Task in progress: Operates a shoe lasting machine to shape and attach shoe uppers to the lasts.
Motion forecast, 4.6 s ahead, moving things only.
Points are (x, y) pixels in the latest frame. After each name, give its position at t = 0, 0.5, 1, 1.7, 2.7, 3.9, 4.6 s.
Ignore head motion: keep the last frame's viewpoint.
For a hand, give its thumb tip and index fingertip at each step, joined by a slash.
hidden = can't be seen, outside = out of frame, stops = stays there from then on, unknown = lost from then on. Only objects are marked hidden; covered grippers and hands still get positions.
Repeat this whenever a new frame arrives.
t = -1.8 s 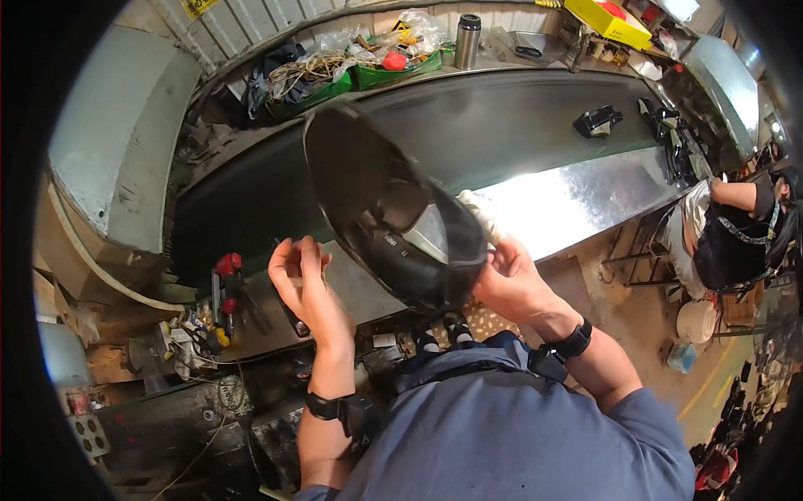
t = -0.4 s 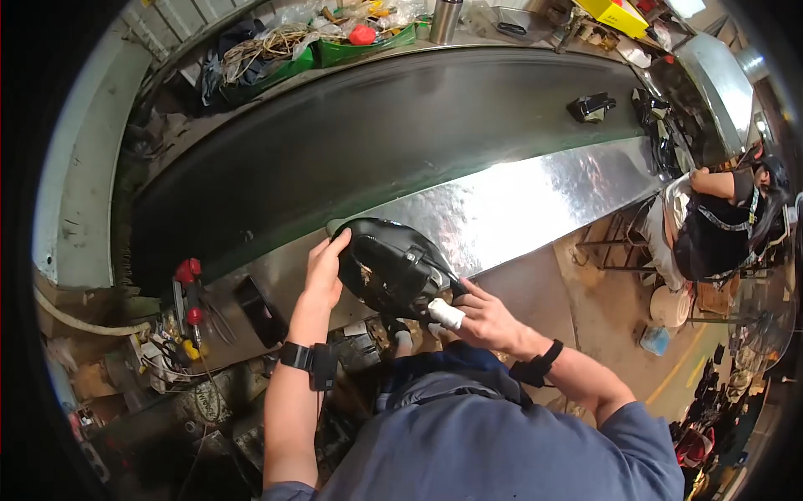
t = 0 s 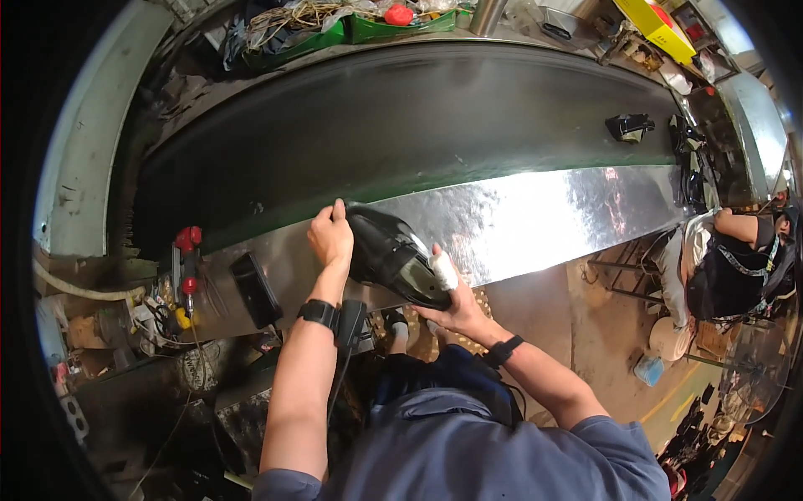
black patent loafer upper: (391, 254) (406, 276) (327, 355) outside outside outside outside
green shoe last: (420, 278) (441, 302) (346, 469) outside outside outside outside
left hand: (338, 203)/(334, 212) (379, 229)/(363, 236) (238, 328)/(234, 333) outside outside outside (376, 489)/(375, 485)
right hand: (418, 309)/(430, 260) (445, 332)/(444, 284) (320, 352)/(322, 303) outside outside outside (242, 464)/(245, 452)

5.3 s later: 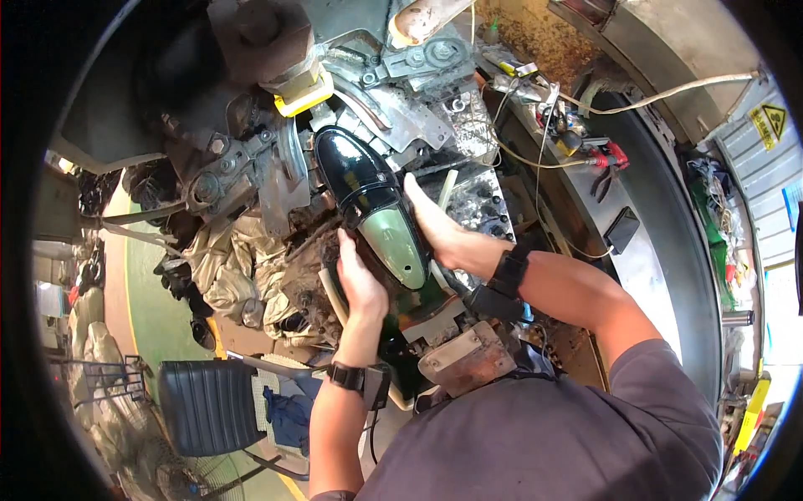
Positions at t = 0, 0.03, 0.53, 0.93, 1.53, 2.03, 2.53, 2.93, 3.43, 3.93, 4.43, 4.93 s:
black patent shoe on green last: hidden hidden hidden hidden hidden (376, 338) (520, 308) (595, 327) (623, 339) (704, 410) stops
left hand: (339, 240)/(350, 224) (341, 233)/(357, 213) (333, 200)/(364, 179) (363, 236)/(377, 242) (414, 336)/(410, 320) (334, 339)/(313, 295) (651, 342)/(646, 267) (715, 352)/(726, 295) (677, 306)/(673, 290) (596, 320)/(592, 309) (516, 381)/(519, 350) (362, 331)/(360, 311)
right hand: (411, 179)/(380, 208) (407, 177)/(372, 205) (416, 188)/(379, 211) (442, 189)/(431, 210) (497, 207)/(494, 214) (467, 436)/(461, 380) (568, 414)/(620, 356) (667, 351)/(656, 342) (680, 370)/(667, 358) (689, 358)/(685, 355) (530, 259)/(531, 224) (392, 270)/(420, 224)

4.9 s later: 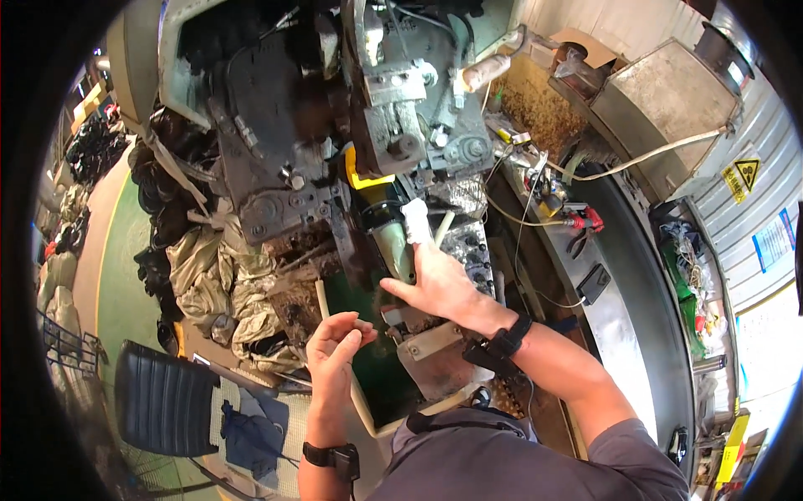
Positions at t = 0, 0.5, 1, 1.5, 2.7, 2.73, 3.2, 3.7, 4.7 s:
black patent loafer upper: (383, 215) (383, 216) (446, 318) (589, 370) (656, 363) (657, 362) (629, 354) (674, 412) (679, 411)
green shoe last: (393, 248) (391, 247) (465, 337) (593, 386) (664, 346) (664, 345) (638, 360) (676, 411) (676, 413)
left hand: (355, 333)/(355, 315) (368, 324)/(370, 309) (384, 311)/(380, 260) (598, 338)/(609, 304) (633, 350)/(631, 369) (635, 349)/(632, 368) (619, 314)/(615, 324) (585, 323)/(579, 321) (569, 225)/(570, 217)
right hand: (388, 285)/(416, 250) (386, 282)/(415, 235) (530, 311)/(482, 309) (594, 375)/(555, 360) (666, 387)/(675, 363) (667, 384)/(675, 362) (646, 367)/(639, 369) (673, 410)/(665, 405) (600, 391)/(610, 376)

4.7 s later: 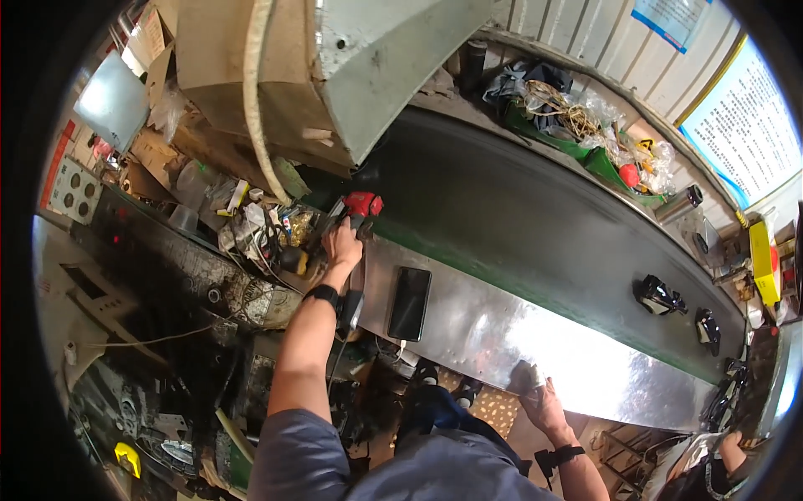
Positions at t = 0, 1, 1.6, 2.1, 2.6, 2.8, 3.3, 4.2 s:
black patent loafer upper: (519, 304) (519, 304) (426, 182) (389, 139) (576, 305) (584, 321) (611, 359) (609, 406)
green shoe last: hidden hidden hidden hidden (370, 123) (370, 123) (502, 261) (547, 347)
left hand: (351, 234)/(346, 221) (260, 307)/(249, 305) (231, 258)/(228, 254) (374, 182)/(364, 170) (386, 151)/(372, 145) (372, 161)/(356, 143) (491, 288)/(515, 274) (597, 378)/(599, 376)
right hand: (526, 395)/(530, 370) (535, 399)/(533, 374) (522, 401)/(533, 374) (505, 340)/(515, 329) (582, 343)/(577, 336) (590, 365)/(581, 355) (607, 384)/(603, 372) (567, 420)/(588, 388)

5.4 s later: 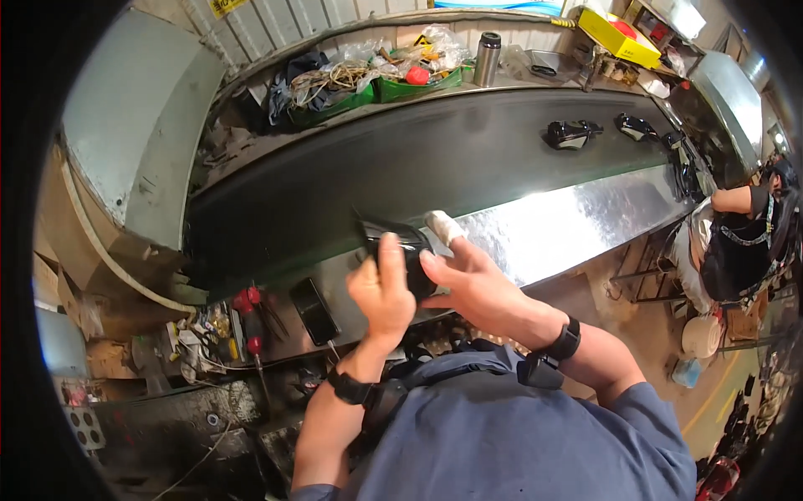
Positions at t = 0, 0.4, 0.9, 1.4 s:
black patent loafer upper: (401, 257) (415, 279) (407, 273) (433, 289)
green shoe last: hidden hidden (437, 295) (469, 311)
left hand: (393, 238)/(405, 253) (352, 245)/(386, 248) (361, 239)/(359, 250) (409, 260)/(387, 268)
right hand: (427, 255)/(427, 234) (464, 315)/(463, 302) (438, 318)/(447, 259) (477, 330)/(466, 289)

